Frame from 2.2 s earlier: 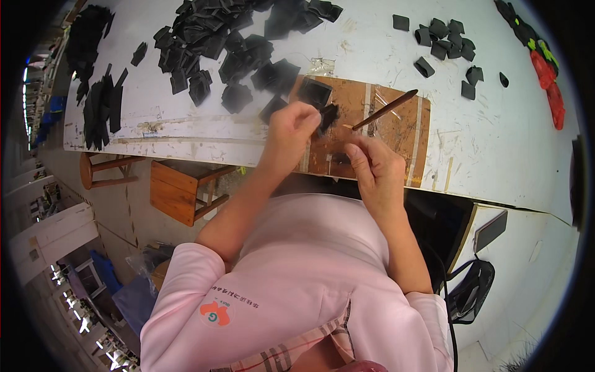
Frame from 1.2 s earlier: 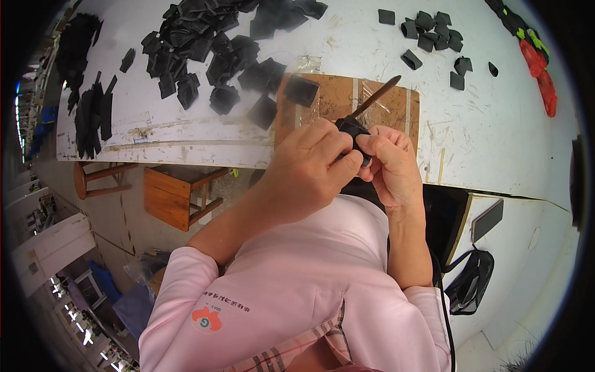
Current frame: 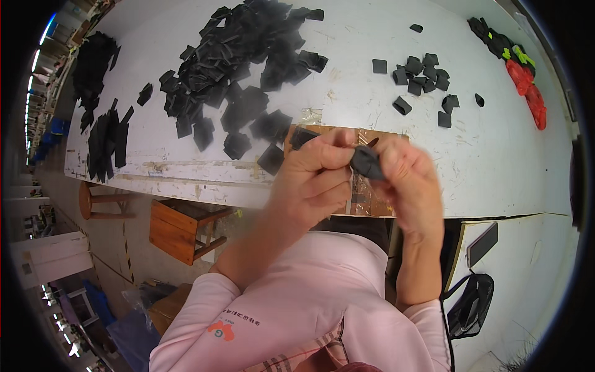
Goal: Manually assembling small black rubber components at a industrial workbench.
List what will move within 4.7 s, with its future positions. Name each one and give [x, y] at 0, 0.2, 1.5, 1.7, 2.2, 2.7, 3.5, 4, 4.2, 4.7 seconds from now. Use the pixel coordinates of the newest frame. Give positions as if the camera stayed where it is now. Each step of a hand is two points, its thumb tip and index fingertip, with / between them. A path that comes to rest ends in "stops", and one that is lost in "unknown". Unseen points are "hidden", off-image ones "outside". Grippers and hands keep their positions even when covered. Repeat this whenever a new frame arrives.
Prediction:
small black rubber sleeve: [367, 163] [359, 145] [356, 149] [355, 143] hidden hidden hidden hidden hidden hidden
small black rubber sleeve: [303, 138] [303, 138] [303, 138] [303, 138] [311, 136] [342, 176] [347, 179] [347, 175] [350, 174] [366, 163]
left hand: [337, 148]/[351, 140] [334, 133]/[353, 123] [333, 144]/[338, 138] [354, 154]/[358, 146] [306, 157]/[312, 145] [325, 169]/[329, 164] [342, 180]/[341, 178] [341, 184]/[343, 179] [337, 175]/[337, 163] [342, 141]/[354, 131]
right hand: [386, 146]/[380, 170] [380, 125]/[376, 150] [366, 157]/[372, 150] [371, 156]/[376, 148] [398, 143]/[386, 147] [339, 188]/[349, 183] [356, 196]/[359, 197] [348, 193]/[353, 181] [352, 182]/[358, 177] [390, 144]/[382, 163]

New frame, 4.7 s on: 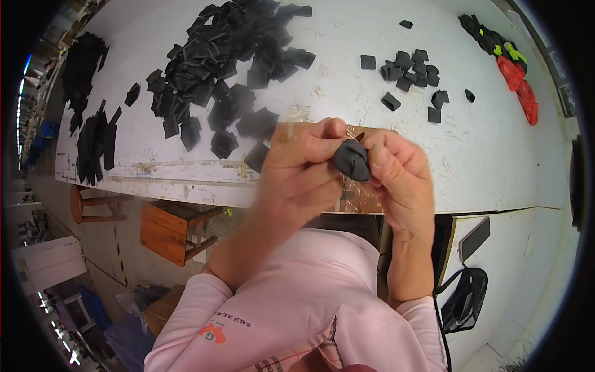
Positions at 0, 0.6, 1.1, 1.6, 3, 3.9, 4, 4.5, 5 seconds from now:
small black rubber sleeve: [352, 160] [358, 152] [352, 151] [338, 142] [340, 153] [387, 148] [451, 68] [386, 88] [386, 88]
small black rubber sleeve: hidden hidden hidden hidden [260, 122] [260, 122] [262, 121] [287, 145] [330, 160]
left hand: [328, 138]/[340, 128] [349, 143]/[349, 110] [356, 145]/[356, 133] [310, 127]/[316, 122] [345, 144]/[346, 135] [319, 142]/[317, 130] [271, 129]/[265, 118] [272, 137]/[276, 133] [325, 173]/[322, 169]
right hand: [378, 140]/[370, 160] [365, 142]/[371, 134] [344, 161]/[363, 135] [361, 162]/[369, 137] [354, 154]/[358, 143] [386, 134]/[384, 138] [430, 94]/[411, 93] [315, 180]/[316, 176] [334, 178]/[339, 178]

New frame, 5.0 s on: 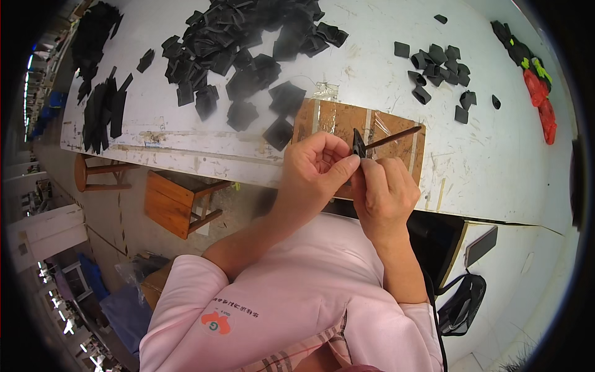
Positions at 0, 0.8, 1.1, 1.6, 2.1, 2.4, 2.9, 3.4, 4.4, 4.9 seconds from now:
small black rubber sleeve: [358, 147] [370, 166] [383, 153] [389, 142] [380, 131] [385, 135] [380, 135] [487, 77] hidden hidden
small black rubber sleeve: [242, 115] [242, 115] [242, 115] [242, 115] [242, 115] [242, 115] [242, 115] [242, 115] [381, 176] [379, 154]
left hand: [353, 160]/[350, 155] [363, 165]/[367, 155] [360, 134]/[374, 124] [387, 127]/[386, 85] [363, 124]/[368, 113] [380, 132]/[385, 117] [383, 133]/[389, 122] [278, 109]/[268, 95] [368, 163]/[373, 152] [368, 163]/[367, 160]
right hand: [360, 166]/[367, 167] [383, 161]/[382, 160] [404, 142]/[392, 161] [407, 132]/[409, 128] [389, 149]/[406, 137] [387, 148]/[400, 136] [390, 146]/[396, 138] [480, 103]/[462, 95] [384, 174]/[390, 162] [389, 167]/[404, 154]

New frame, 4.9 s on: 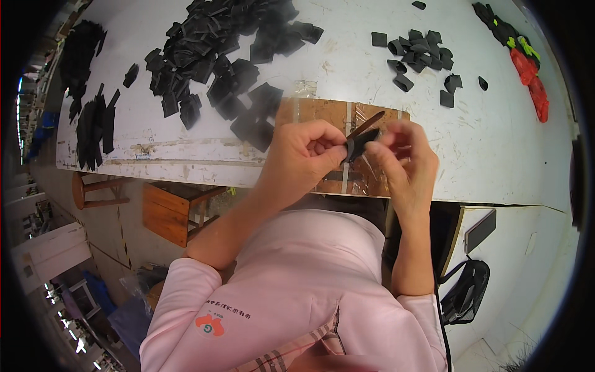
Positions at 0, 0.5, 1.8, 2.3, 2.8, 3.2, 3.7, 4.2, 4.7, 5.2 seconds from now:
small black rubber sleeve: [360, 145] [358, 146] [343, 112] [362, 119] [434, 31] hidden hidden hidden hidden hidden
small black rubber sleeve: hidden hidden hidden hidden hidden hidden [354, 176] [346, 154] [356, 159] [362, 129]
left hand: [346, 155]/[346, 152] [343, 145]/[343, 134] [311, 88]/[321, 87] [352, 119]/[352, 115] [242, 101]/[230, 88] [254, 111]/[247, 109] [334, 165]/[337, 159] [341, 161]/[339, 153] [337, 141]/[341, 130] [346, 127]/[346, 99]
right hand: [370, 157]/[384, 142] [363, 148]/[366, 143] [359, 134]/[376, 116] [370, 139]/[376, 125] [449, 86]/[426, 79] [325, 169]/[331, 156] [361, 153]/[358, 160] [347, 165]/[355, 155] [371, 147]/[362, 160] [373, 116]/[367, 131]

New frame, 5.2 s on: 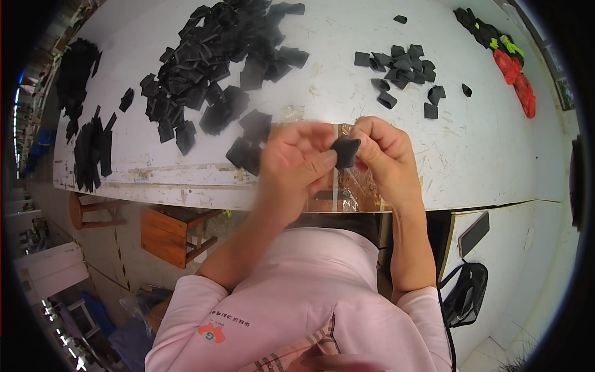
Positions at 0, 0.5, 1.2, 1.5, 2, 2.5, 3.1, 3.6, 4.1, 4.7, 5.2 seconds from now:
small black rubber sleeve: [345, 152] [335, 136] [337, 146] [337, 144] hidden hidden hidden hidden hidden hidden hidden
small black rubber sleeve: [239, 152] [239, 152] [239, 152] [239, 152] [239, 152] [239, 152] [246, 149] [315, 199] [323, 182] [338, 168] [339, 180]
left hand: [330, 151]/[329, 125] [311, 118]/[317, 115] [314, 136]/[320, 128] [327, 150]/[326, 155] outside outside [238, 148]/[236, 143] [297, 190]/[301, 176] [316, 185]/[315, 185] [324, 173]/[319, 158] [322, 170]/[325, 151]
right hand: [354, 139]/[350, 152] [335, 158]/[354, 138] [346, 155]/[351, 144] [355, 154]/[359, 147] [356, 161]/[350, 164] [310, 198]/[311, 197] [300, 192]/[303, 194] [322, 178]/[321, 174] [333, 182]/[342, 170] [347, 173]/[350, 164] [356, 169]/[349, 185]

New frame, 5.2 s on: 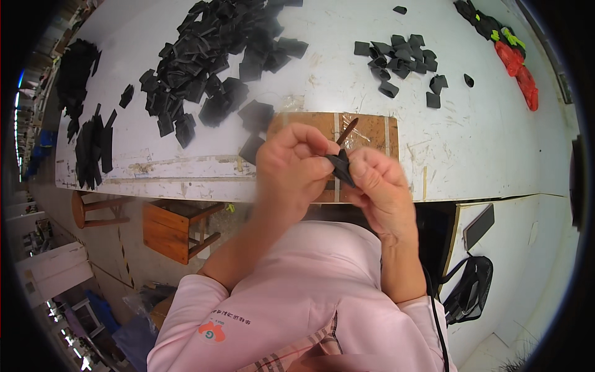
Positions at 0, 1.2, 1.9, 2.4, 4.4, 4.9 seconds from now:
small black rubber sleeve: [341, 167] [342, 129] [341, 132] [351, 124] hidden hidden
small black rubber sleeve: hidden hidden hidden hidden [354, 157] [337, 152]
left hand: [323, 157]/[326, 137] [328, 119]/[331, 111] [314, 127]/[318, 119] [344, 135]/[354, 141] [341, 167]/[341, 161] [332, 163]/[333, 159]
right hand: [359, 155]/[352, 172] [337, 150]/[354, 121] [349, 137]/[353, 128] [358, 133]/[366, 132] [361, 152]/[352, 157] [344, 165]/[346, 156]

